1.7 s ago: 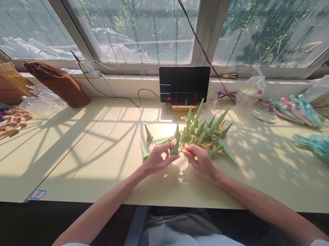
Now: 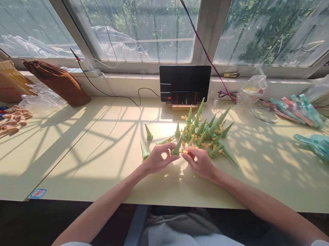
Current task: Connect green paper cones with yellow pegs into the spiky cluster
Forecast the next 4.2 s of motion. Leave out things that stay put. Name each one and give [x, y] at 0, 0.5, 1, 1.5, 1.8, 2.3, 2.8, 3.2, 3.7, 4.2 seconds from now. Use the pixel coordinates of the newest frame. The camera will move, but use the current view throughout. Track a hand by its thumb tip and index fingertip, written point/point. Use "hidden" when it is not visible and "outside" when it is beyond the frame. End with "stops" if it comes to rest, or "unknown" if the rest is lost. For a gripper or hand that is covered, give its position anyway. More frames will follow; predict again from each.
right hand: [184, 154]/[188, 160] [184, 154]/[195, 162] [186, 153]/[191, 164] [184, 154]/[187, 159] [184, 154]/[184, 155] [185, 153]/[187, 160] [184, 154]/[185, 156] [186, 153]/[190, 162] [184, 154]/[190, 162] [182, 155]/[182, 154]

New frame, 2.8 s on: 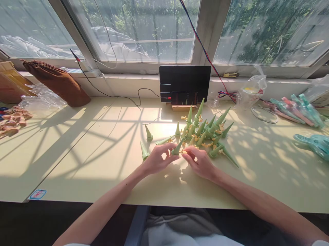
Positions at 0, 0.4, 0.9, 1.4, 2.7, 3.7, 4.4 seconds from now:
right hand: [184, 155]/[185, 156] [186, 153]/[190, 163] [184, 154]/[190, 162] [183, 155]/[182, 154] [183, 156]/[186, 160] [182, 157]/[182, 157] [184, 156]/[186, 161]

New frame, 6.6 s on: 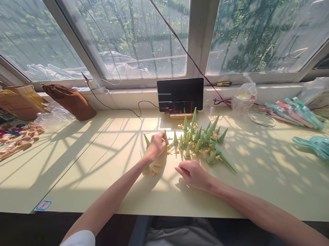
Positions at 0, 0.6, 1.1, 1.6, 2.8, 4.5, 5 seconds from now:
green cone: [164, 150] [164, 150] [164, 150] [162, 151] [158, 142] [167, 145] [176, 154]
left hand: [167, 139]/[168, 140] [164, 138]/[164, 137] [161, 150]/[160, 151] [161, 155]/[160, 153] [160, 150]/[161, 144] [167, 155]/[167, 153] [177, 163]/[177, 157]
right hand: [179, 168]/[188, 175] [178, 169]/[188, 175] [179, 168]/[190, 174] [179, 168]/[189, 175] [161, 169]/[161, 168] [186, 170]/[187, 174] [184, 165]/[187, 171]

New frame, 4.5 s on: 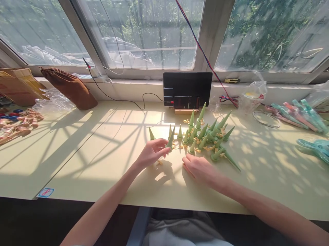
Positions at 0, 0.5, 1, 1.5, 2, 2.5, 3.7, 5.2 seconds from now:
green cone: [171, 139] [180, 149] [177, 145] [179, 144] [179, 144] [179, 148] stops
left hand: [171, 149]/[170, 148] [181, 157]/[180, 151] [179, 154]/[178, 149] [181, 155]/[179, 151] [182, 156]/[179, 152] [183, 158]/[180, 152] [182, 159]/[178, 151] [180, 156]/[180, 148]
right hand: [188, 165]/[189, 169] [186, 160]/[189, 166] [189, 154]/[188, 156] [190, 154]/[187, 154] [190, 154]/[187, 155] [190, 153]/[187, 154] [189, 154]/[185, 156] [188, 155]/[185, 156]

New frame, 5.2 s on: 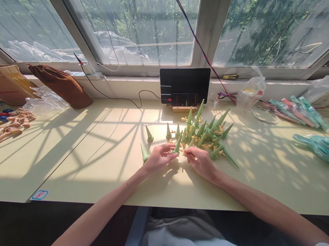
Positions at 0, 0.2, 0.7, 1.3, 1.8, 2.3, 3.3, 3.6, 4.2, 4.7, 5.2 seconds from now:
left hand: [178, 155]/[178, 147] [178, 155]/[178, 147] [178, 156]/[179, 148] [177, 155]/[180, 148] [177, 155]/[179, 147] [178, 155]/[179, 147] [179, 155]/[182, 151] stops
right hand: [186, 153]/[183, 154] [186, 154]/[183, 156] [185, 153]/[186, 159] [183, 153]/[186, 159] [183, 151]/[185, 160] [183, 151]/[184, 163] [187, 155]/[187, 161] [190, 155]/[182, 156] [187, 154]/[182, 154] [186, 154]/[186, 161] [183, 153]/[187, 162]

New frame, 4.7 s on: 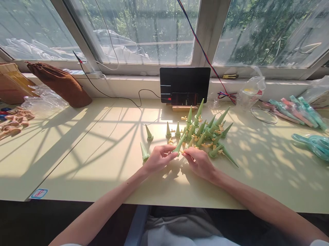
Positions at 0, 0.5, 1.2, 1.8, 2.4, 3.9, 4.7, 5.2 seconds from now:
left hand: [179, 153]/[181, 150] [178, 155]/[182, 149] [177, 153]/[180, 146] [178, 154]/[182, 149] [178, 155]/[183, 153] [178, 156]/[182, 151] [180, 156]/[184, 156] [179, 155]/[182, 155]
right hand: [185, 154]/[185, 160] [182, 152]/[186, 161] [183, 149]/[185, 158] [183, 152]/[187, 163] [183, 154]/[189, 163] [182, 153]/[187, 163] [183, 154]/[187, 162] [181, 159]/[181, 161]

